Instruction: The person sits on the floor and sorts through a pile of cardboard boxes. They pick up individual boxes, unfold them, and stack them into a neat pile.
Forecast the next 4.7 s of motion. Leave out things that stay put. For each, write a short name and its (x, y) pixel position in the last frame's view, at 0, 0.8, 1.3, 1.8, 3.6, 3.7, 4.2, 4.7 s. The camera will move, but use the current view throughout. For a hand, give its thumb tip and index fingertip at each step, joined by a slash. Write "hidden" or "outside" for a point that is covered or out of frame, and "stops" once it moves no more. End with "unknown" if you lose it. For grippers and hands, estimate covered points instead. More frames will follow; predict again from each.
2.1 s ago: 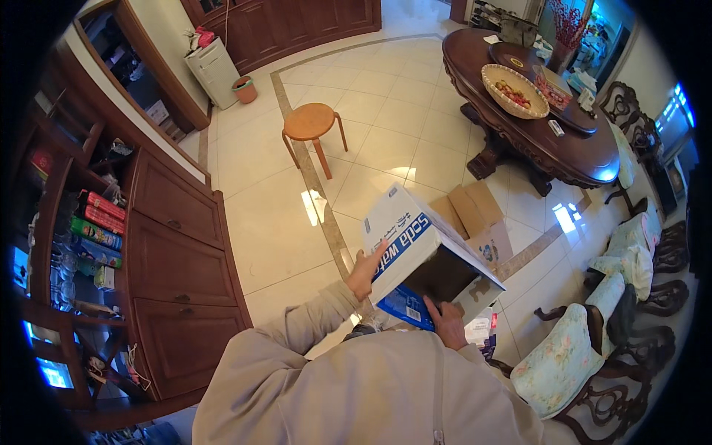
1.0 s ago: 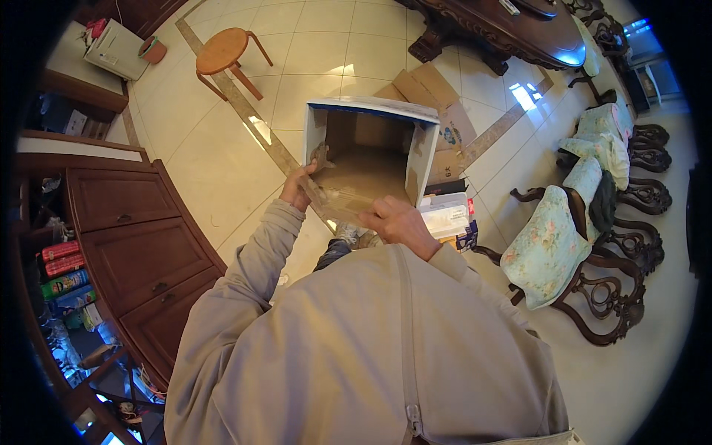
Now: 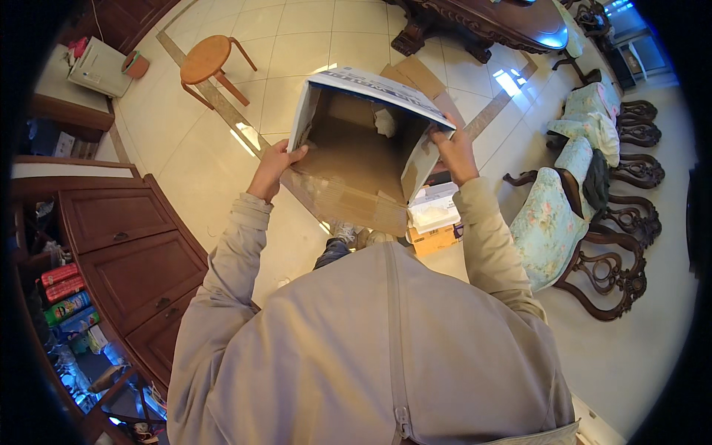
white and blue soda water cardboard box: (367, 145) (359, 125) (361, 58) (392, 70) (343, 136) (345, 127) (347, 157) (377, 179)
left hand: (306, 148)/(308, 143) (333, 118)/(339, 113) (286, 124)/(299, 109) (274, 139)/(293, 123) (231, 152)/(248, 146) (228, 144)/(247, 139) (252, 161)/(269, 140) (305, 229)/(308, 198)
right hand: (434, 134)/(443, 112) (415, 150)/(433, 122) (387, 195)/(389, 163) (530, 110)/(540, 91) (446, 156)/(426, 153) (449, 163)/(429, 159) (442, 186)/(426, 175) (468, 165)/(455, 156)

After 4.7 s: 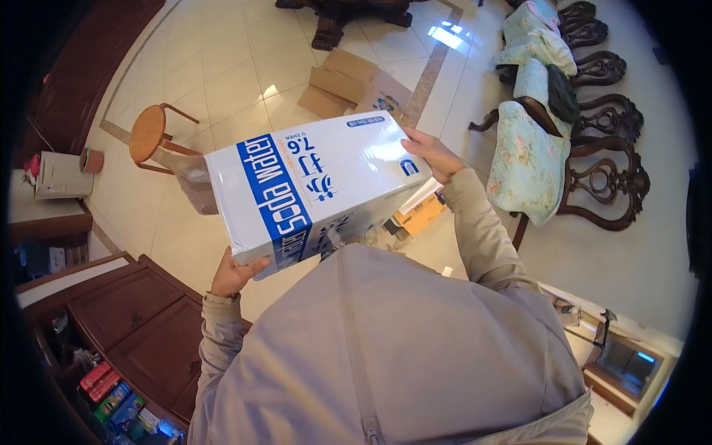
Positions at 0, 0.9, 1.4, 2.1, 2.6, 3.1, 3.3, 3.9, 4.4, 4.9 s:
white and blue soda water cardboard box: (317, 189) (275, 197) (317, 194) (334, 207) (335, 207) (335, 209) (336, 209) (329, 208) (330, 207) (325, 204)
left hand: (268, 262)/(263, 231) (251, 252)/(256, 214) (194, 216)/(219, 194) (219, 202)/(248, 192) (224, 193)/(250, 187) (222, 189)/(250, 182) (224, 191)/(251, 184) (220, 193)/(246, 185) stops
right hand: (403, 138)/(392, 133) (397, 160)/(391, 150) (408, 135)/(395, 125) (383, 131)/(383, 129) (391, 140)/(396, 143) (390, 150)/(407, 151) (390, 155)/(399, 150) (393, 156)/(399, 146) (404, 145)/(399, 146) (405, 168)/(416, 157)

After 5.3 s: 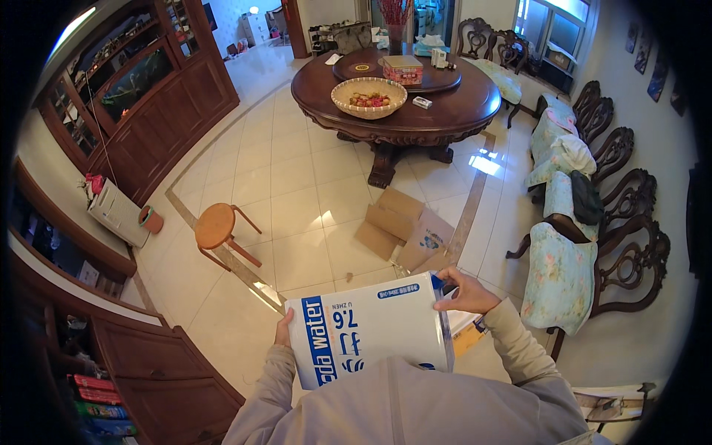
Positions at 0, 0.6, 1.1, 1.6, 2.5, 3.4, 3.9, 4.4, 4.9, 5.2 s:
white and blue soda water cardboard box: (370, 328) (368, 323) (369, 319) (371, 323) (373, 312) (356, 346) (366, 343) (359, 346) (384, 327) (395, 321)
left hand: (290, 308)/(307, 308) (285, 305)/(301, 302) (276, 305)/(294, 299) (275, 305)/(295, 301) (268, 308)/(285, 299) (356, 298)/(363, 296) (388, 315)/(386, 304) (386, 317)/(384, 314) (370, 332)/(373, 323) (358, 328)/(358, 320)
right hand: (434, 307)/(439, 279) (439, 304)/(440, 283) (441, 293)/(446, 287) (436, 297)/(434, 285) (434, 324)/(437, 296) (374, 352)/(378, 346) (380, 354)/(397, 346) (398, 360)/(403, 357) (379, 331)/(383, 329) (394, 314)/(390, 315)

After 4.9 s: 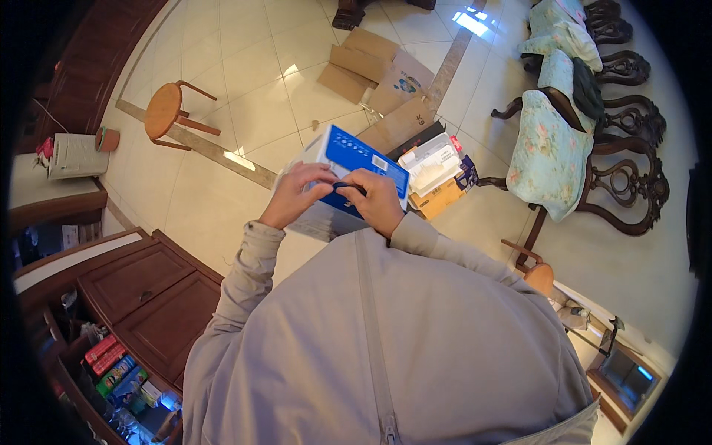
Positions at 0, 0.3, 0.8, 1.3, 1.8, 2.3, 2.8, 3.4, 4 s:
white and blue soda water cardboard box: (347, 184) (361, 174) (356, 162) (362, 184) (372, 194) (374, 205) (382, 198) (380, 195) (375, 194)
left hand: (330, 191)/(333, 179) (315, 186)/(314, 177) (298, 181)/(300, 176) (302, 188)/(299, 198) (349, 202)/(313, 152) (350, 194)/(327, 151) (359, 188)/(325, 140) (359, 190)/(333, 135) (354, 185)/(324, 154)
right hand: (342, 188)/(346, 185) (359, 165)/(355, 166) (377, 175)/(396, 125) (367, 172)/(362, 129) (364, 176)/(361, 143) (374, 178)/(370, 156) (364, 180)/(361, 145) (378, 176)/(367, 145) (368, 168)/(365, 143)

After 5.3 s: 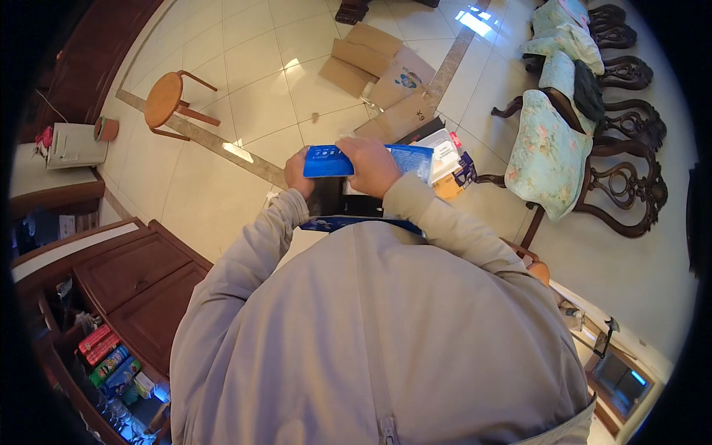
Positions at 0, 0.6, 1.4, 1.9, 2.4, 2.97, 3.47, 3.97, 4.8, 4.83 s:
white and blue soda water cardboard box: (362, 187) (342, 190) (337, 170) (331, 166) (324, 165) (322, 153) (315, 158) (313, 190) (333, 211) (334, 212)
left hand: (318, 159)/(314, 147) (305, 155)/(303, 149) (316, 174)/(279, 129) (303, 168)/(306, 151) (301, 153)/(273, 122) (270, 148)/(272, 148) (299, 169)/(303, 165) (240, 221)/(242, 213) (337, 189)/(335, 194) (336, 192)/(333, 195)
right hand: (349, 171)/(339, 147) (369, 173)/(377, 156) (349, 127)/(358, 127) (338, 130)/(349, 131) (324, 140)/(336, 142) (358, 118)/(367, 110) (373, 153)/(402, 125) (376, 208)/(374, 199) (358, 238)/(349, 230) (358, 239)/(349, 231)

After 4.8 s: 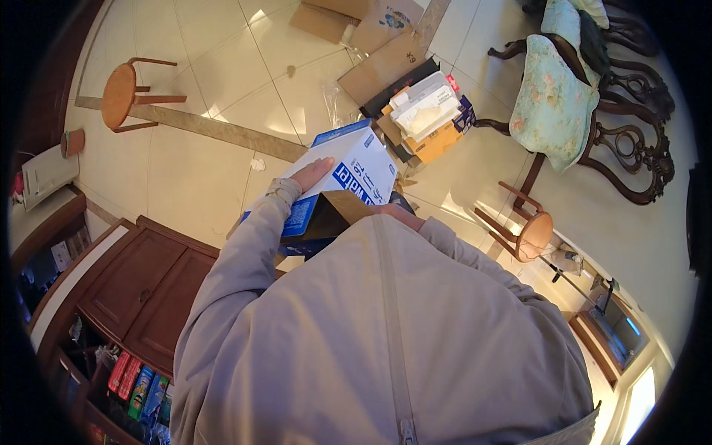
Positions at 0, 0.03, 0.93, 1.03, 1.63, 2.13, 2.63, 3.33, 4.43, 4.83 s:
white and blue soda water cardboard box: (332, 187) (332, 188) (346, 209) (345, 208) (343, 154) (336, 142) (321, 161) (337, 119) (299, 71) (290, 69)
left hand: (332, 158)/(329, 160) (331, 161)/(326, 161) (335, 228)/(325, 219) (333, 226)/(320, 213) (270, 169)/(271, 164) (268, 155)/(263, 150) (254, 175)/(249, 170) (265, 119)/(260, 118) (250, 75)/(240, 72) (246, 85)/(234, 86)
right hand: (366, 224)/(354, 213) (367, 226)/(354, 214) (371, 216)/(366, 211) (372, 216)/(367, 210) (405, 183)/(396, 167) (398, 164)/(392, 159) (373, 163)/(372, 162) (391, 129)/(388, 126) (333, 68)/(334, 70) (316, 64)/(320, 62)

